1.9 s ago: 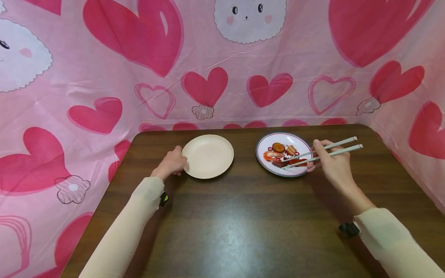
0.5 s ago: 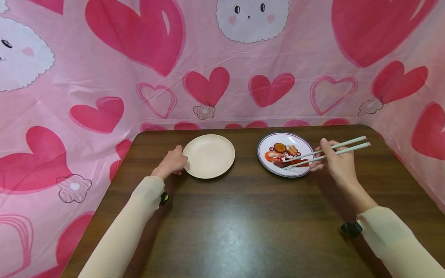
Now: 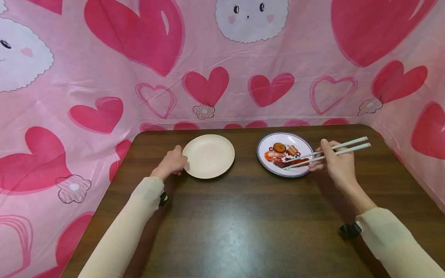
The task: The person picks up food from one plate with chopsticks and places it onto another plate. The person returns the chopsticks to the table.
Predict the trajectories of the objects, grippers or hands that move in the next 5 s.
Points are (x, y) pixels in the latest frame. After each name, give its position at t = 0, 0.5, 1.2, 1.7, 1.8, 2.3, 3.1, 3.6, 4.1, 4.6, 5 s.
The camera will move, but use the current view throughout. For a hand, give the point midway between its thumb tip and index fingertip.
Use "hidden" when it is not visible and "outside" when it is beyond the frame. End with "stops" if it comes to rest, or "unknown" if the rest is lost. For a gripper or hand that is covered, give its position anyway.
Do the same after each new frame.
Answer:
pair of pale green chopsticks: (326, 154) (327, 155) (329, 156) (329, 155) (330, 155) (332, 155) (335, 152) (335, 151) (333, 148) (328, 144) (322, 143)
dark red octopus tentacle piece: (282, 164) (282, 164) (282, 163) (282, 163) (282, 163) (283, 161) (284, 158) (283, 156) (281, 152) (276, 150) (271, 148)
right hand: (323, 146) (325, 147) (327, 147) (328, 146) (328, 146) (328, 146) (331, 143) (332, 141) (330, 137) (326, 133) (319, 131)

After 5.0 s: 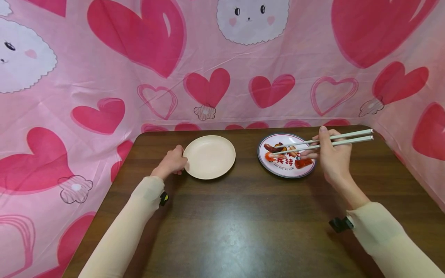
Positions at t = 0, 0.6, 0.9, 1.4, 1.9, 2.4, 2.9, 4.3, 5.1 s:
pair of pale green chopsticks: (323, 144) (313, 141) (309, 140) (300, 138) (289, 137) (278, 135) (273, 134) (244, 141) (232, 147)
dark red octopus tentacle piece: (272, 149) (265, 148) (261, 147) (254, 146) (246, 147) (237, 146) (232, 146) (213, 155) (205, 163)
right hand: (320, 132) (310, 130) (306, 130) (297, 128) (286, 128) (275, 125) (269, 124) (240, 131) (227, 139)

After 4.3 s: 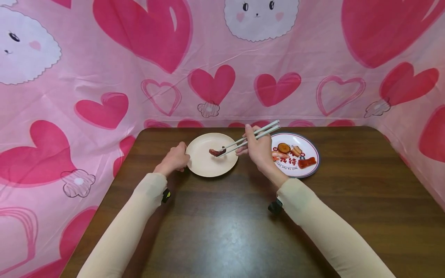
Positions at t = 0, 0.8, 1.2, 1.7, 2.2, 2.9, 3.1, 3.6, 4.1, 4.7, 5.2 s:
pair of pale green chopsticks: (249, 139) (237, 145) (234, 147) (234, 148) (234, 149) (237, 149) (237, 150) (242, 151) (252, 152) (263, 153) (266, 154)
dark red octopus tentacle piece: (216, 153) (208, 161) (206, 163) stops
right hand: (245, 130) (231, 137) (229, 139) (229, 141) (229, 142) (232, 141) (233, 142) (238, 144) (248, 143) (257, 145) (259, 147)

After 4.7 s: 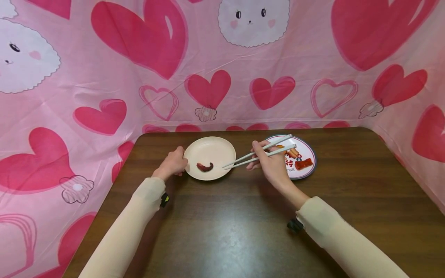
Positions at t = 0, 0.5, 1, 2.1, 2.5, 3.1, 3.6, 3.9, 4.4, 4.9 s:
pair of pale green chopsticks: (259, 154) (262, 155) (265, 156) (277, 155) (290, 149) (303, 148) (307, 149) (309, 149) (314, 148) (314, 148)
right hand: (253, 147) (255, 149) (257, 150) (270, 148) (283, 142) (296, 141) (300, 140) (302, 141) (308, 139) (309, 138)

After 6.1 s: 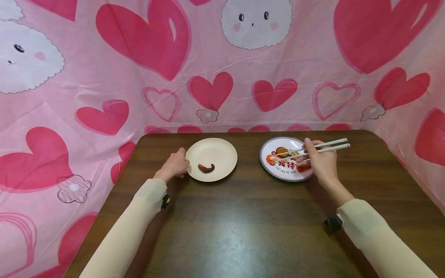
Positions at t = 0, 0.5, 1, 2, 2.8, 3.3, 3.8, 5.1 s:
pair of pale green chopsticks: (311, 151) (313, 153) (313, 153) (314, 153) (316, 154) (318, 154) (321, 154) (323, 153)
right hand: (307, 142) (309, 145) (310, 145) (312, 145) (314, 145) (317, 146) (318, 145) (321, 144)

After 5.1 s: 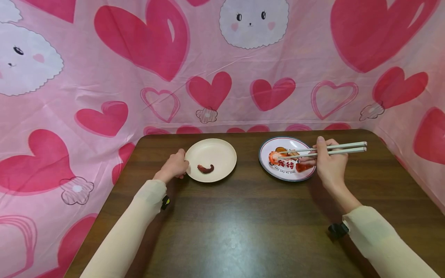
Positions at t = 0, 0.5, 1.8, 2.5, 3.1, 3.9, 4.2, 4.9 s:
pair of pale green chopsticks: (322, 151) (322, 150) (317, 144) (309, 142) (295, 140) (276, 139) (270, 139) (258, 143)
orange and white shrimp: (275, 158) (274, 155) (268, 150) (261, 149) (251, 149) (237, 150) (233, 152) (225, 156)
right hand: (319, 142) (320, 140) (314, 134) (304, 132) (291, 130) (273, 130) (268, 130) (255, 134)

